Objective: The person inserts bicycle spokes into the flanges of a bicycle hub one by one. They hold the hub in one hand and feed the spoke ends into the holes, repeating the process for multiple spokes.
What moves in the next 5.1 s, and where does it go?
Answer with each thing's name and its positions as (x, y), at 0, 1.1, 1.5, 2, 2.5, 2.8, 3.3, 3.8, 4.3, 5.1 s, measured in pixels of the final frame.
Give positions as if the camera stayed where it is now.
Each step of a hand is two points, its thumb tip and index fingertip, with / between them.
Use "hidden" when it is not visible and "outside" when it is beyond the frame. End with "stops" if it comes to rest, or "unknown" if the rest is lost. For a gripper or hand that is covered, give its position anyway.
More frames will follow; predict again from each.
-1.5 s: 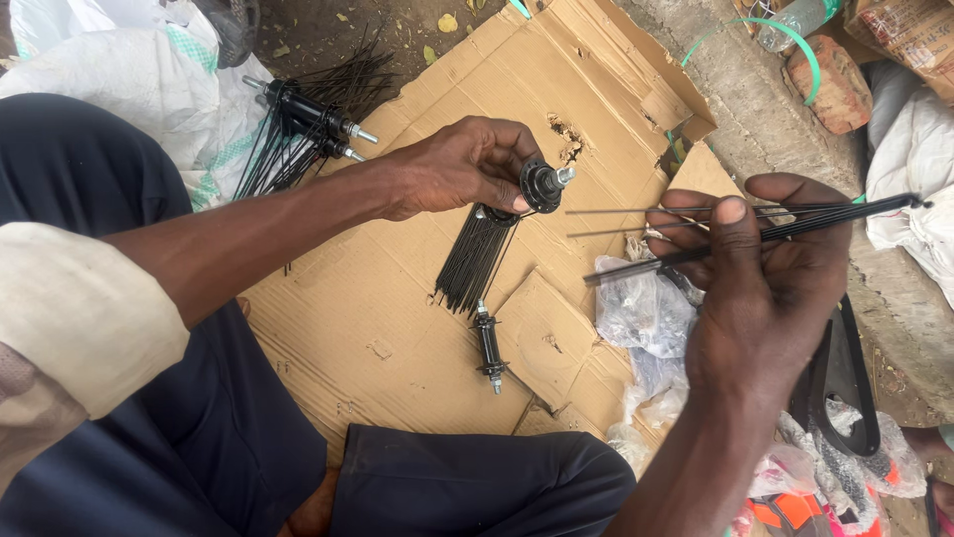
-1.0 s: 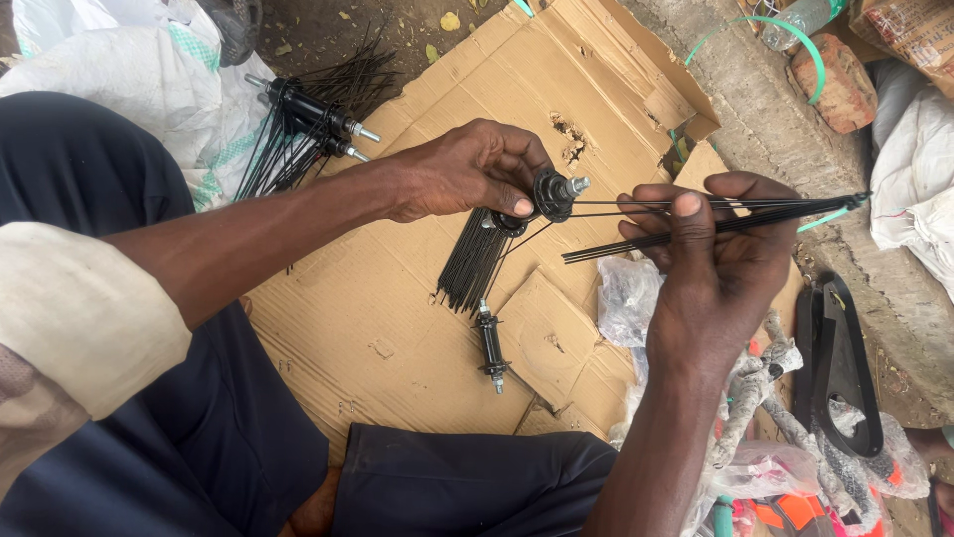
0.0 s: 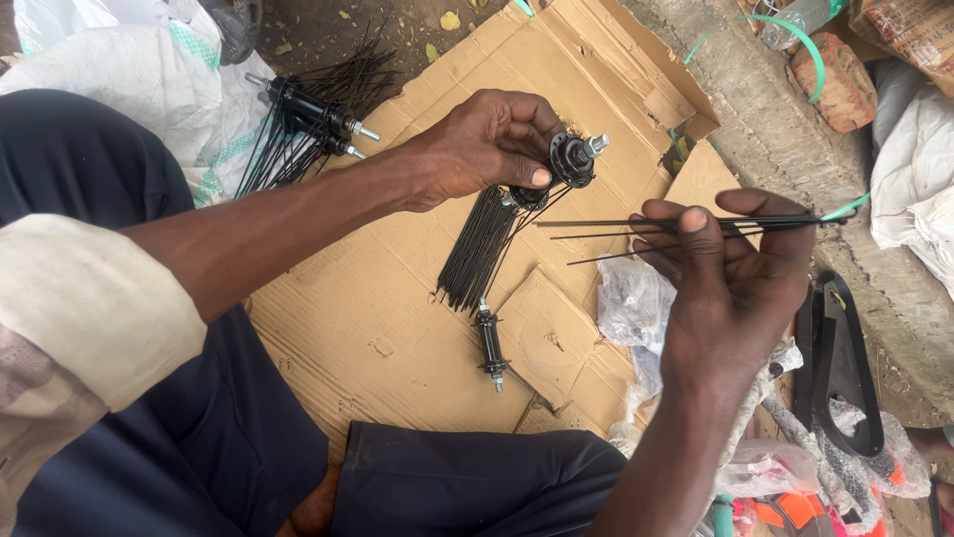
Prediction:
black bicycle hub with silver axle: (563, 164) (566, 159) (569, 166) (573, 176) (577, 175) (576, 182) (579, 189) (601, 198) (611, 178) (586, 131)
bunch of black spokes: (693, 225) (672, 201) (684, 217) (672, 214) (673, 211) (725, 218) (687, 224) hidden hidden hidden
left hand: (544, 183)/(566, 153) (546, 176)/(565, 148) (549, 182)/(571, 154) (549, 188)/(581, 165) (559, 188)/(594, 167) (556, 191)/(595, 176) (560, 197)/(596, 180) (574, 202)/(623, 192) (612, 158)/(578, 169) (563, 139)/(584, 129)
right hand: (695, 207)/(733, 198) (647, 215)/(665, 198) (682, 195)/(708, 197) (643, 208)/(654, 198) (660, 199)/(670, 196) (706, 187)/(720, 188) (674, 196)/(688, 201) (521, 251)/(577, 188) (571, 268)/(596, 258) (485, 232)/(506, 235)

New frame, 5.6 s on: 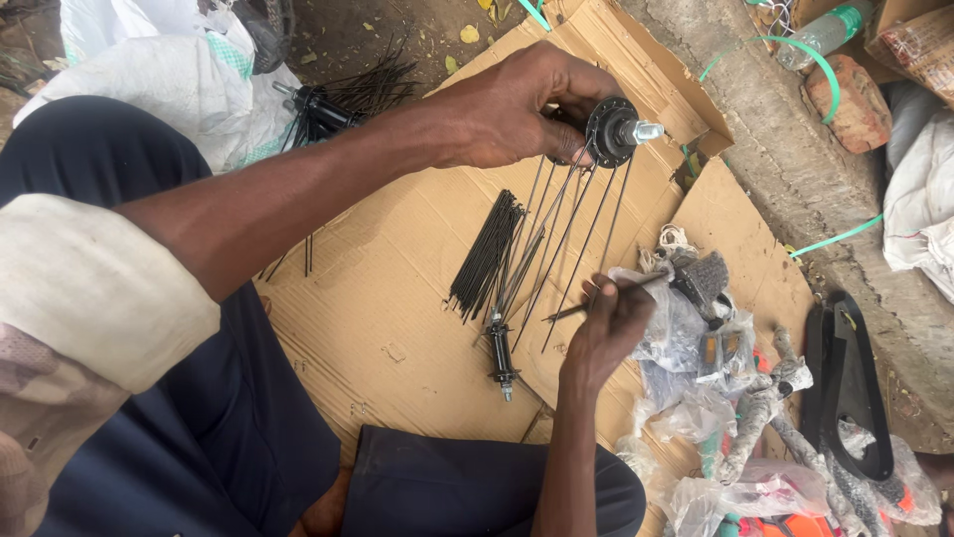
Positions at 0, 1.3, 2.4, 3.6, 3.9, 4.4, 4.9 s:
black bicycle hub with silver axle: (602, 133) (586, 192) (594, 207) (609, 186) stops
bunch of black spokes: (608, 297) (729, 249) (750, 235) (728, 252) (717, 250) (713, 245) hidden
left hand: (584, 154)/(621, 136) (568, 215)/(596, 199) (570, 222)/(592, 214) (590, 206)/(609, 183) (591, 208)/(607, 184) stops
right hand: (602, 285)/(612, 282) (699, 234)/(716, 218) (713, 218)/(733, 203) (675, 231)/(706, 230) (668, 229)/(696, 229) (670, 222)/(691, 227) (650, 226)/(712, 204)

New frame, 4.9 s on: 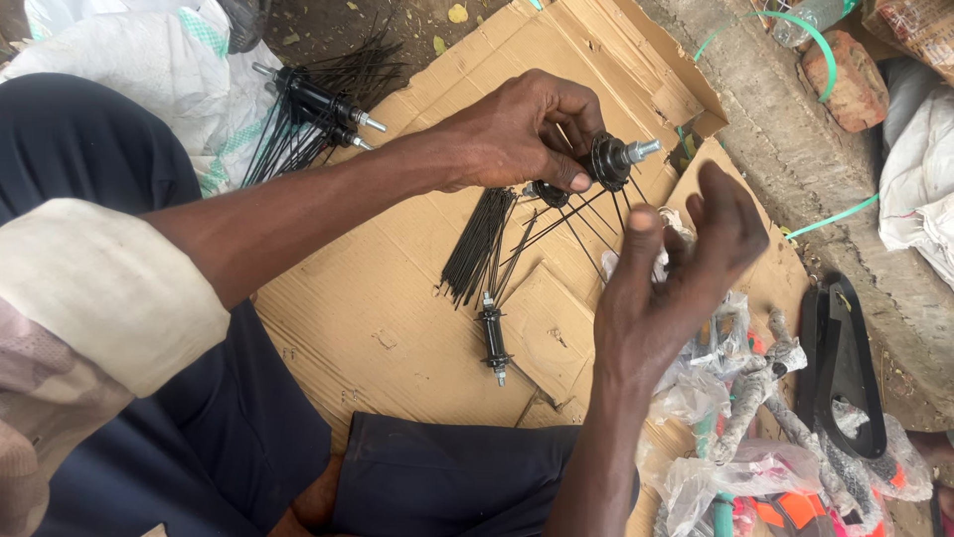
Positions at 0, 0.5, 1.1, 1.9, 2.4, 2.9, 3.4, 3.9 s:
black bicycle hub with silver axle: (599, 164) (618, 159) (610, 105) (615, 162) (605, 169) (602, 178) (601, 156) (598, 153)
bunch of black spokes: hidden hidden (557, 266) (760, 203) (768, 226) (790, 227) hidden hidden
left hand: (579, 184)/(593, 160) (584, 157)/(607, 150) (592, 115)/(635, 94) (599, 168)/(628, 162) (590, 175)/(610, 172) (584, 194)/(604, 170) (579, 168)/(596, 149) (575, 156)/(598, 141)
right hand: (640, 206)/(704, 183) (515, 286)/(514, 280) (555, 269)/(558, 252) (704, 184)/(731, 183) (746, 202)/(751, 208) (742, 199)/(781, 214) (717, 246)/(699, 255) (524, 261)/(529, 259)

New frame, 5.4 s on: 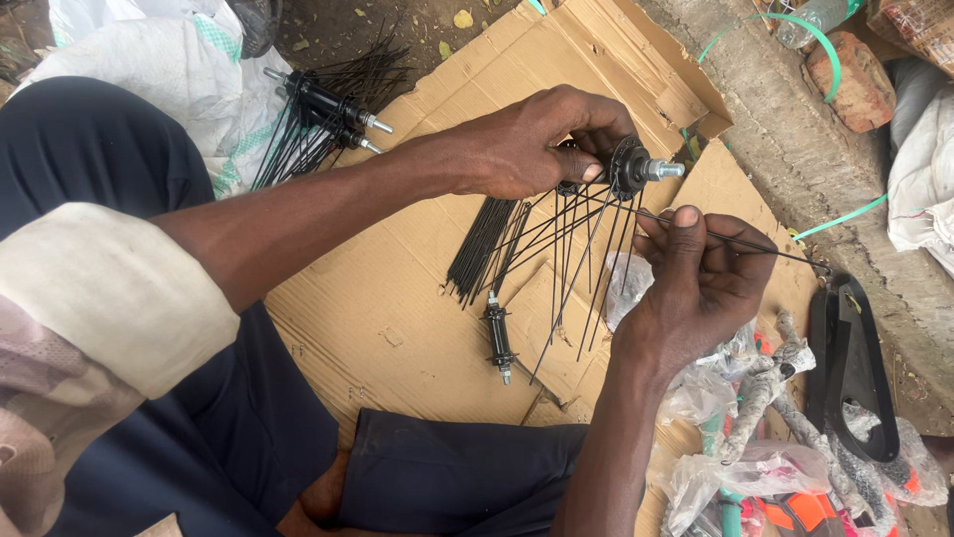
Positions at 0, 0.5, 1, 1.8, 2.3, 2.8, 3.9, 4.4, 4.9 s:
black bicycle hub with silver axle: (619, 169) (621, 174) (621, 172) (642, 218) (658, 172) (560, 310) (471, 263) (459, 191) (488, 171)
black smartphone: hidden hidden hidden hidden hidden hidden hidden (318, 473) (214, 401)
left hand: (599, 174)/(627, 164) (603, 177)/(629, 171) (601, 180)/(627, 173) (605, 198)/(655, 219) (633, 173)/(654, 183) (638, 248)/(630, 307) (519, 201)/(516, 206) (504, 126)/(505, 126) (523, 90)/(523, 100)
right hand: (684, 210)/(704, 222) (710, 210)/(732, 210) (712, 210)/(735, 217) (706, 281)/(690, 185) (524, 262)/(531, 240) (619, 228)/(629, 215) (575, 442)/(556, 413) (454, 442)/(437, 409) (276, 470)/(285, 423)

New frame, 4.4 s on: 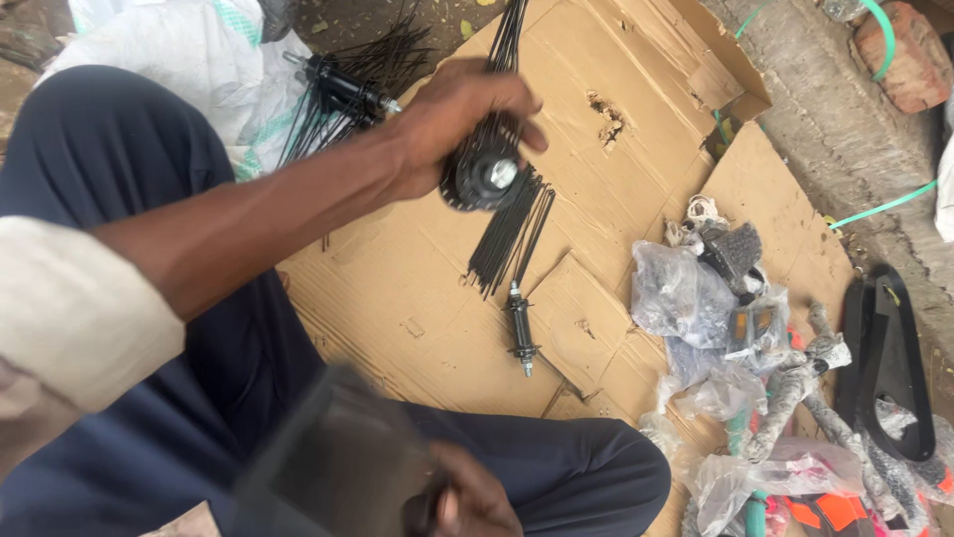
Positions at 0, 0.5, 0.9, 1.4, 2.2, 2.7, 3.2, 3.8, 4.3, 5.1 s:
black bicycle hub with silver axle: (481, 178) (512, 156) (505, 152) (503, 147) (491, 125) (533, 141) (507, 147) (529, 130) (543, 137) (546, 139)
black smartphone: (340, 459) (238, 386) (231, 396) (296, 355) (297, 309) stops
bunch of black spokes: hidden hidden hidden hidden hidden hidden (549, 277) (635, 239) (670, 194) (677, 198)
left hand: (530, 110)/(531, 109) (552, 71)/(550, 82) (543, 67)/(545, 77) (538, 68)/(524, 53) (517, 39)/(506, 31) (582, 27)/(581, 44) (533, 8)/(524, 46) outside/(519, 25) (537, 10)/(534, 33) (544, 11)/(539, 37)
right hand: (473, 431)/(457, 397) (299, 454)/(307, 408) (304, 422)/(302, 385) (497, 248)/(522, 250) (276, 377)/(327, 321) (510, 249)/(537, 253) (563, 258)/(556, 255) (581, 228)/(592, 209) (630, 176)/(657, 162) (634, 177)/(654, 168)

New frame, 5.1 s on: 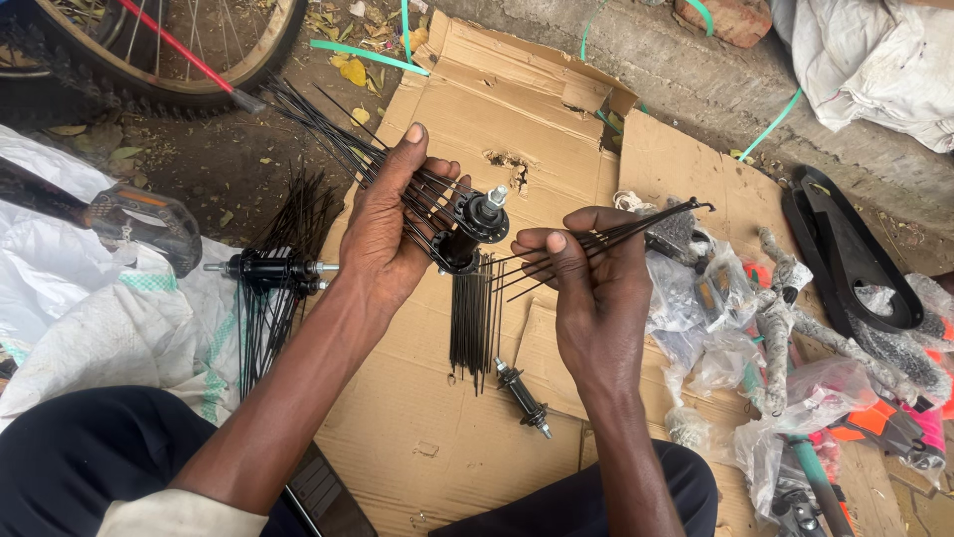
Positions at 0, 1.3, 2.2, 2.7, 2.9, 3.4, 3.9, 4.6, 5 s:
black bicycle hub with silver axle: (470, 231) (469, 259) (466, 275) (473, 263) (468, 250) (460, 225) (471, 222) (473, 230) (481, 238)
bunch of black spokes: (599, 240) (589, 262) (588, 259) (565, 239) hidden hidden hidden hidden hidden
bunch of black spokes: hidden hidden hidden hidden hidden (499, 311) (582, 295) (685, 212) (581, 274)
left hand: (417, 138)/(424, 154) (440, 150)/(446, 170) (452, 178)/(448, 187) (447, 176)/(445, 186) (431, 171)/(431, 179) (408, 156)/(412, 156) (415, 153)/(411, 154) (426, 161)/(431, 161) (433, 166)/(433, 165)
right hand: (556, 238)/(568, 223) (562, 246)/(564, 234) (591, 238)/(592, 220) (567, 232)/(589, 207) (533, 277)/(538, 253) (502, 305)/(516, 293) (586, 278)/(588, 261) (679, 198)/(701, 181) (572, 257)/(568, 253)

